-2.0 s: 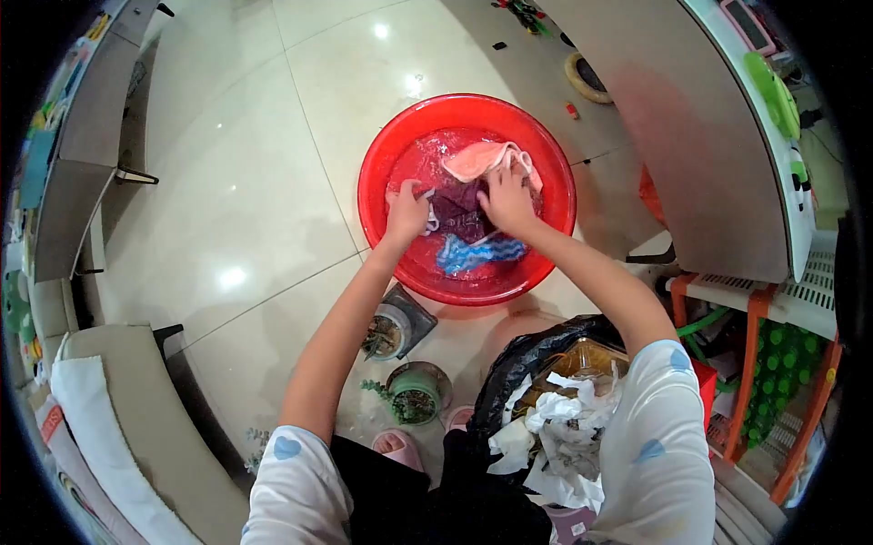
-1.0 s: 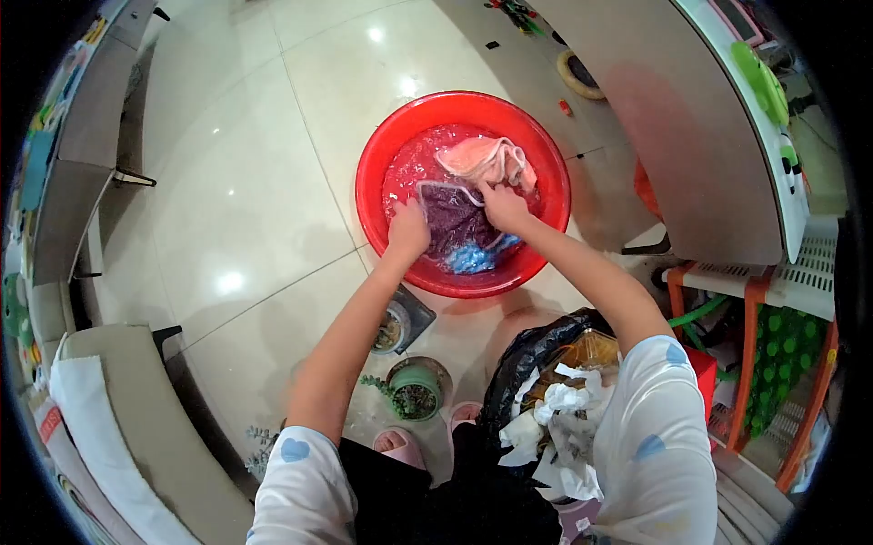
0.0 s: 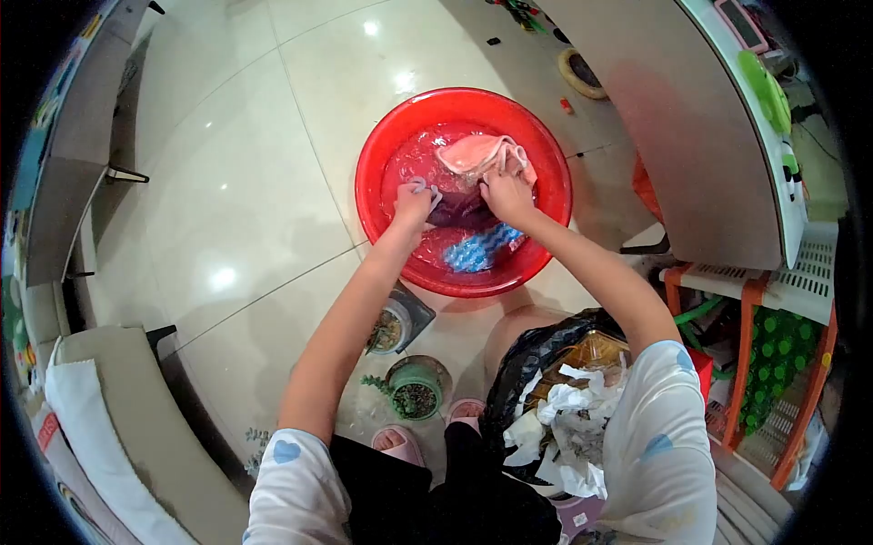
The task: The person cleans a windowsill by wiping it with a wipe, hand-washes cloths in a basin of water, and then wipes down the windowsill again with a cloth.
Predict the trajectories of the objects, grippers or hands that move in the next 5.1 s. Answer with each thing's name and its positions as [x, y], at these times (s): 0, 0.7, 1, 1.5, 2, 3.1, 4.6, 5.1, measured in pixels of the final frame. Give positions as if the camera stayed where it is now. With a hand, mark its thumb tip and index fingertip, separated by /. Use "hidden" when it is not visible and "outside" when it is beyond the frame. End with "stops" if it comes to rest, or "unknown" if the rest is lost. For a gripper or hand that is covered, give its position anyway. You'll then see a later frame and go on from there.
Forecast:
dark purple cloth with white trim: [458, 207] [442, 212] [461, 198] [478, 187] [442, 210] [468, 231] [411, 217] [418, 212]
left hand: [427, 188]/[432, 190] [437, 213]/[455, 185] [433, 195]/[443, 174] [424, 178]/[425, 179] [423, 216]/[420, 196] [456, 201]/[460, 209] [399, 180]/[431, 177] [409, 175]/[430, 175]
right hand: [475, 195]/[487, 187] [475, 225]/[460, 206] [491, 191]/[472, 174] [532, 195]/[519, 186] [458, 215]/[454, 201] [469, 179]/[474, 190] [411, 230]/[396, 196] [400, 204]/[410, 198]

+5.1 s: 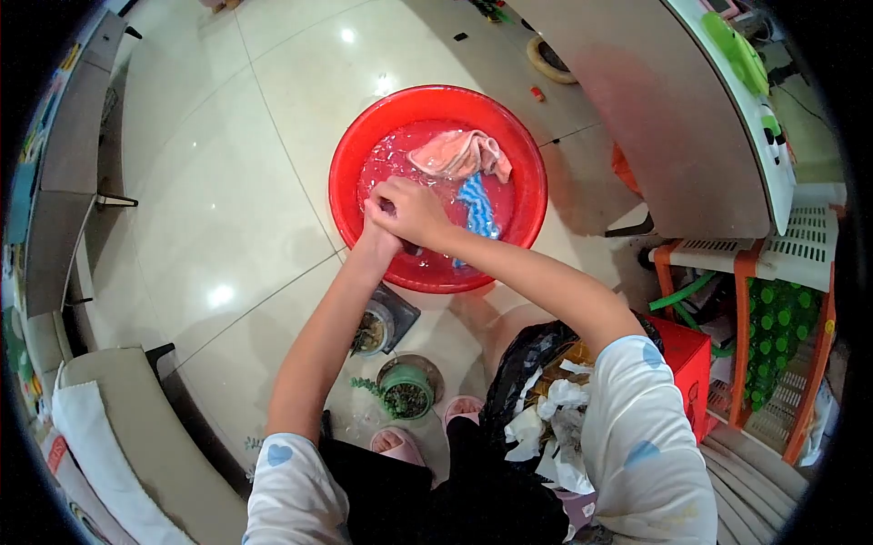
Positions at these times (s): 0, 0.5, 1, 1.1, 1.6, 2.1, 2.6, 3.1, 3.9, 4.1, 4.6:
dark purple cloth with white trim: [391, 213] [394, 210] [390, 203] [386, 201] [390, 207] [386, 192] [387, 203] [402, 200] hidden hidden hidden
left hand: [381, 177]/[403, 175] [383, 180]/[404, 179] [386, 168]/[419, 172] [386, 167]/[415, 170] [380, 163]/[399, 167] [371, 163]/[385, 170] [371, 159]/[385, 171] [381, 151]/[387, 172] unknown
right hand: [370, 206]/[380, 199] [376, 195]/[386, 202] [378, 199]/[387, 194] [375, 228]/[381, 219] [375, 201]/[382, 195] [372, 174]/[379, 186] [374, 163]/[382, 182] [403, 183]/[405, 189] unknown

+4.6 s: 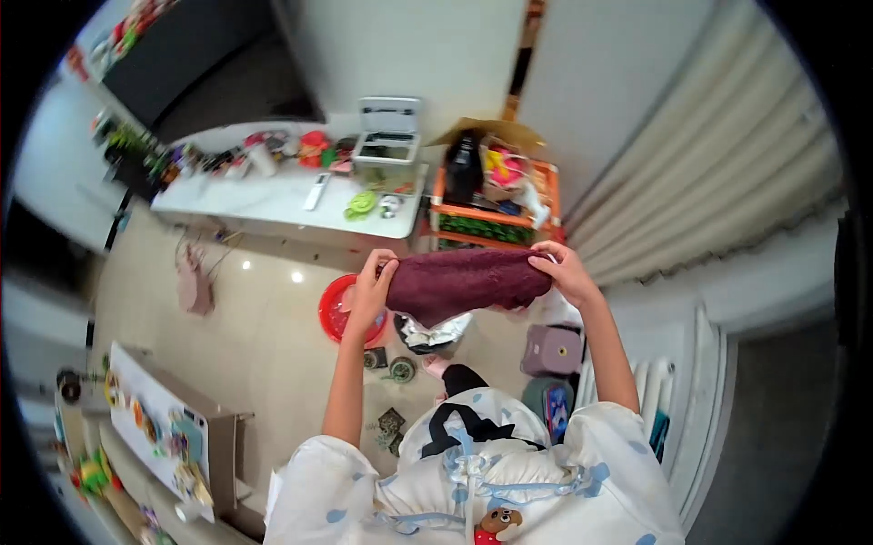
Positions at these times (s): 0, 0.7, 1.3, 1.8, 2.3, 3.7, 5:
dark purple cloth with white trim: [464, 282] [633, 403] [709, 410] [695, 408] [730, 399] [700, 331] [712, 394]
left hand: [395, 263]/[394, 261] [606, 372]/[624, 355] [709, 369]/[717, 365] [693, 371]/[703, 375] [719, 376]/[719, 368] [658, 311]/[658, 317] [660, 355]/[659, 362]
right hand: [532, 258]/[530, 252] [664, 430]/[670, 420] [704, 449]/[712, 445] [697, 441]/[702, 439] [746, 418]/[749, 420] [691, 320]/[705, 319] [705, 388]/[715, 390]

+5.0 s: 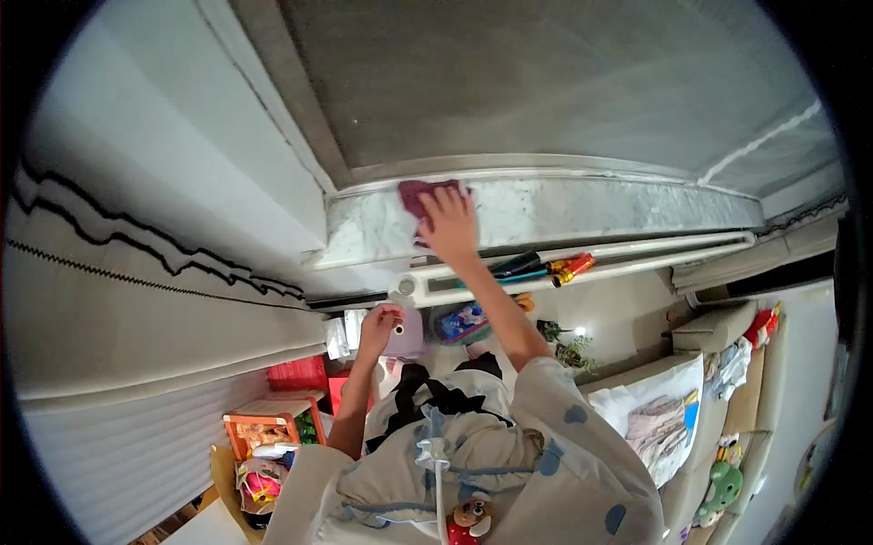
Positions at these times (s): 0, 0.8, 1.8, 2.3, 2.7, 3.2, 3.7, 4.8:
dark purple cloth with white trim: [434, 203] [376, 213] [437, 224] [521, 221] [354, 249] [312, 266] [466, 202] [503, 197]
left hand: [392, 312]/[401, 310] [416, 311]/[425, 308] [426, 299]/[434, 295] [423, 303]/[430, 299] [372, 325]/[378, 321] [347, 321]/[353, 317] [399, 279]/[408, 276] [499, 303]/[507, 300]
right hand: [427, 220]/[428, 195] [370, 234]/[362, 210] [436, 254]/[429, 226] [506, 250]/[501, 222] [349, 270]/[337, 250] [306, 281]/[299, 266] [446, 226]/[447, 200] [485, 210]/[491, 188]

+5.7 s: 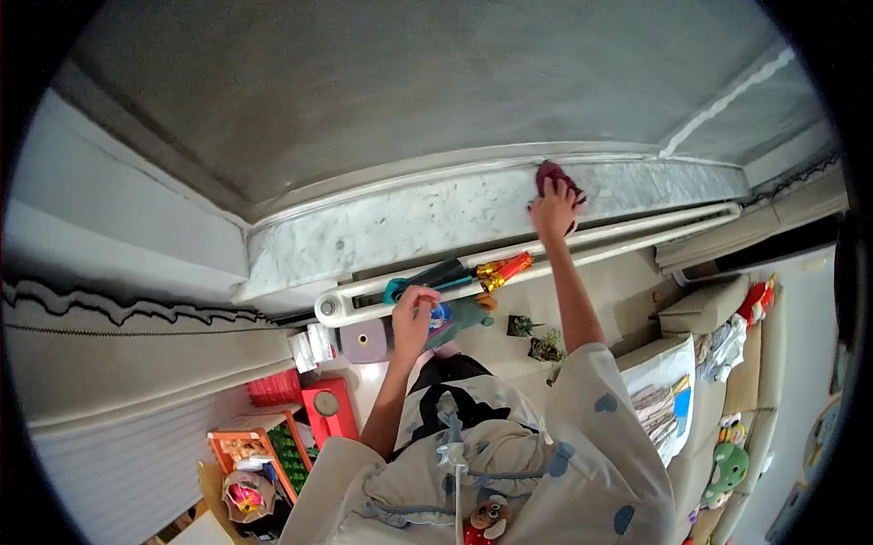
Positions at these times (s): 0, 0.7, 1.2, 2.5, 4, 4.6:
dark purple cloth with white trim: [557, 189] [279, 257] [568, 196] [565, 187] [591, 182] [581, 184]
left hand: [425, 297]/[434, 297] [331, 351]/[337, 345] [411, 288]/[420, 286] [552, 263]/[559, 262] [591, 222]/[598, 218] [571, 195]/[578, 196]
right hand: [537, 199]/[544, 179] [288, 280]/[266, 268] [551, 214]/[558, 192] [555, 209]/[551, 187] [577, 197]/[579, 175] [562, 193]/[574, 172]

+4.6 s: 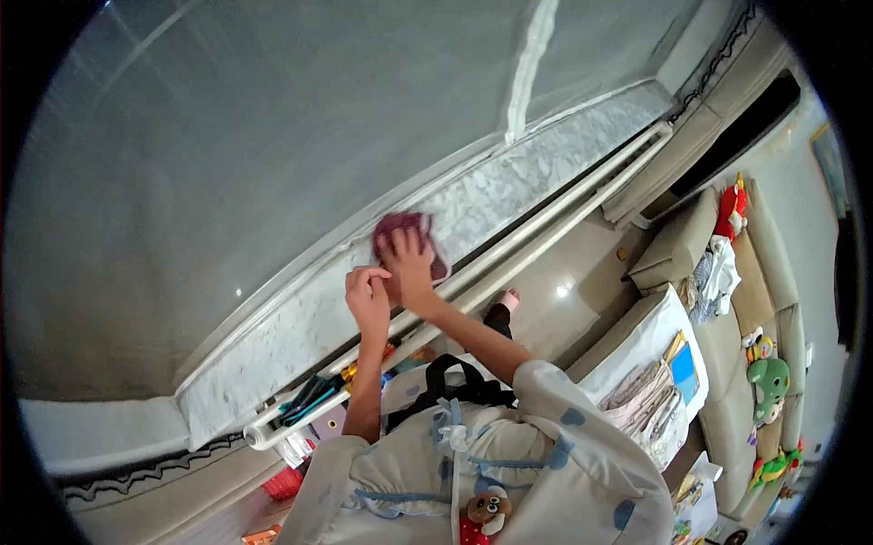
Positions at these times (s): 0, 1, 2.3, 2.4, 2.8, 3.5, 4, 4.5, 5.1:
dark purple cloth with white trim: [406, 241] [565, 142] [636, 118] [627, 127] [579, 150] [443, 251] [325, 341] [496, 216] [611, 136]
left hand: [378, 278]/[386, 275] [570, 167]/[577, 163] [597, 178]/[602, 176] [604, 186]/[610, 185] [601, 209]/[603, 202] [534, 276]/[534, 268] [494, 333]/[491, 325] [522, 263]/[522, 255] [617, 210]/[619, 203]
right hand: [388, 264]/[391, 233] [559, 160]/[555, 141] [633, 131]/[631, 118] [627, 144]/[623, 129] [583, 170]/[576, 156] [447, 262]/[432, 262] [336, 348]/[319, 356] [511, 225]/[498, 232] [618, 147]/[610, 146]

